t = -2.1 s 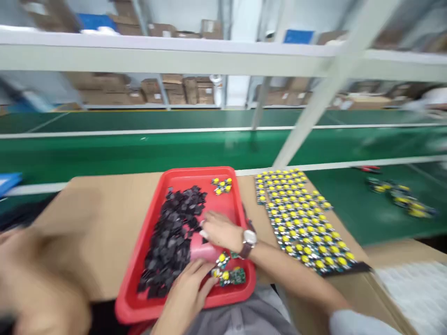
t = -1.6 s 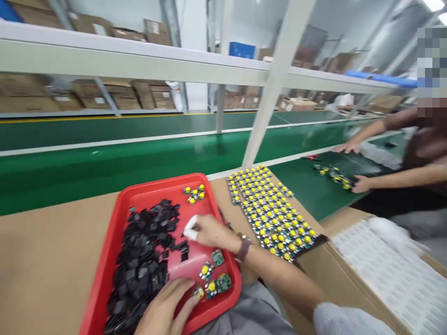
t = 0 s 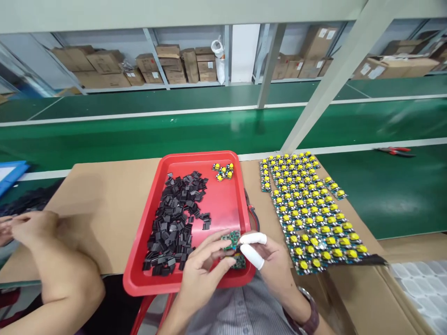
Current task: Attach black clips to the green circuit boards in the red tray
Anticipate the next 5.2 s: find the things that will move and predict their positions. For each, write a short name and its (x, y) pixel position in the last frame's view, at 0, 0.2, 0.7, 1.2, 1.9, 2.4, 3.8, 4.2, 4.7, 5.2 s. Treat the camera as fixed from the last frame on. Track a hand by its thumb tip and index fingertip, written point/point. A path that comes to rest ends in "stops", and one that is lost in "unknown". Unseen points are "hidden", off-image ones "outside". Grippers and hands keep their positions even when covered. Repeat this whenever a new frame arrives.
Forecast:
green circuit board with yellow button: (230, 242) (226, 244) (226, 245) (231, 244) (232, 246) (233, 245) (230, 249) (231, 251) stops
left hand: (229, 256)/(232, 247) (227, 254)/(223, 238) (231, 256)/(224, 239) (235, 251)/(227, 232) (233, 246)/(239, 247) (236, 245)/(239, 249) (233, 256)/(232, 239) (232, 258)/(233, 243) (236, 260)/(237, 247) (236, 259)/(238, 244)
right hand: (243, 247)/(242, 242) (241, 246)/(240, 241) (242, 241)/(242, 236) (239, 242)/(240, 236) (240, 249)/(239, 242) (242, 248)/(242, 240) (241, 250)/(237, 247) (241, 249)/(235, 253) (243, 253)/(232, 252) (243, 252)/(236, 248)

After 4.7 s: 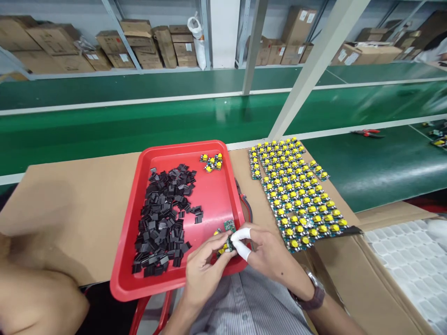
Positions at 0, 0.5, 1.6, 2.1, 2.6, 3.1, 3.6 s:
green circuit board with yellow button: (226, 245) (226, 246) (225, 244) (224, 245) (220, 245) (192, 172) hidden
bunch of yellow-button circuit boards: (212, 161) (212, 161) (212, 161) (212, 161) (212, 161) (212, 161) (197, 169)
left hand: (231, 251)/(231, 238) (230, 250)/(232, 235) (227, 249)/(229, 233) (225, 248)/(226, 233) (223, 245)/(223, 229) (197, 178)/(198, 166) (189, 155)/(186, 150)
right hand: (237, 243)/(226, 244) (237, 242)/(229, 239) (235, 240)/(235, 235) (230, 243)/(226, 238) (230, 251)/(219, 235) (211, 190)/(210, 160) (193, 174)/(192, 162)

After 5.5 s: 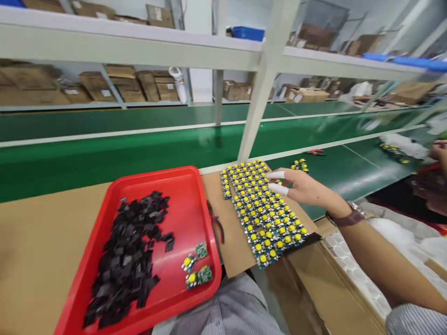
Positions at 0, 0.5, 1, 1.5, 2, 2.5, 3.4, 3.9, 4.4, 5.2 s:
green circuit board with yellow button: (188, 263) (188, 263) (188, 263) (188, 263) (180, 251) (209, 244) (204, 247) (208, 248) (209, 251) (210, 255)
black plastic clip: hidden hidden (173, 234) (197, 245) (228, 234) (221, 241) (214, 240) (215, 243) (212, 249) (213, 251)
right hand: (271, 186)/(264, 177) (175, 250)/(177, 247) (172, 243)/(173, 235) (204, 248)/(200, 246) (229, 234)/(228, 224) (224, 244)/(222, 236) (218, 243)/(215, 239) (219, 246)/(216, 242) (218, 255)/(211, 251) (219, 255)/(211, 252)

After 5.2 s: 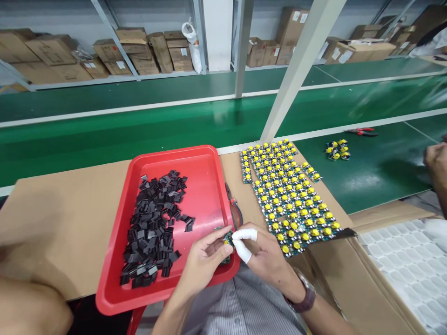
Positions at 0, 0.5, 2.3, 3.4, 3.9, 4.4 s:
green circuit board with yellow button: (228, 240) (228, 239) (284, 167) (204, 181) stops
green circuit board with yellow button: (218, 234) (218, 234) (218, 234) (189, 263) (191, 263) (194, 264)
black plastic clip: hidden hidden hidden (178, 225) (207, 221) (246, 217)
left hand: (232, 247)/(231, 227) (235, 246)/(231, 225) (210, 253)/(207, 237) (203, 259)/(202, 246) unknown
right hand: (237, 241)/(230, 239) (236, 236)/(233, 229) (285, 164)/(282, 160) (186, 226)/(183, 225) (197, 242)/(194, 225) (245, 221)/(242, 215)

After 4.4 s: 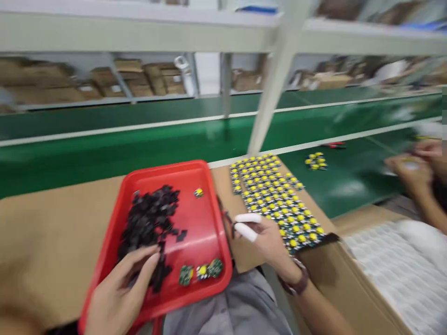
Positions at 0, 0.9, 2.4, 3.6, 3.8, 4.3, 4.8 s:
green circuit board with yellow button: (186, 275) (193, 254) (198, 261) (201, 260) (199, 261) (206, 271) (203, 262)
black plastic clip: (234, 225) (209, 251) (204, 257) (209, 250) (207, 250) (217, 260) (218, 254)
right hand: (234, 229)/(231, 224) (213, 255)/(209, 250) (209, 260)/(208, 263) (216, 261)/(209, 250) (215, 260)/(208, 252) (218, 267)/(218, 259) (219, 256)/(220, 254)

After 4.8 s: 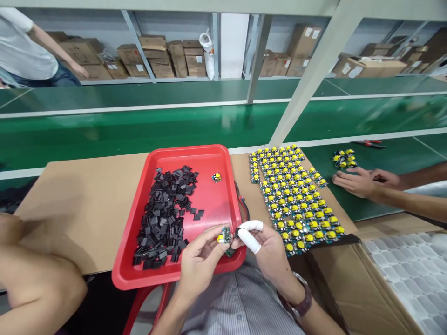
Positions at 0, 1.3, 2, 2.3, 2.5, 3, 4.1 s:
green circuit board with yellow button: (225, 235) (229, 241) (223, 240) (218, 239) (217, 231) (205, 174) (217, 170)
green circuit board with yellow button: (228, 251) (228, 251) (228, 251) (228, 251) (228, 251) (228, 251) (226, 241)
black plastic clip: (237, 232) (234, 235) (228, 232) (222, 233) (219, 224) hidden hidden
left hand: (226, 244)/(225, 229) (233, 250)/(233, 232) (225, 249)/(228, 234) (221, 243)/(221, 228) (219, 236)/(218, 223) (214, 169)/(211, 166) (226, 244)/(230, 235)
right hand: (238, 234)/(239, 232) (238, 236)/(239, 234) (234, 249)/(232, 231) (230, 247)/(224, 233) (227, 240)/(222, 227) (239, 215)/(238, 200) (242, 221)/(238, 211)

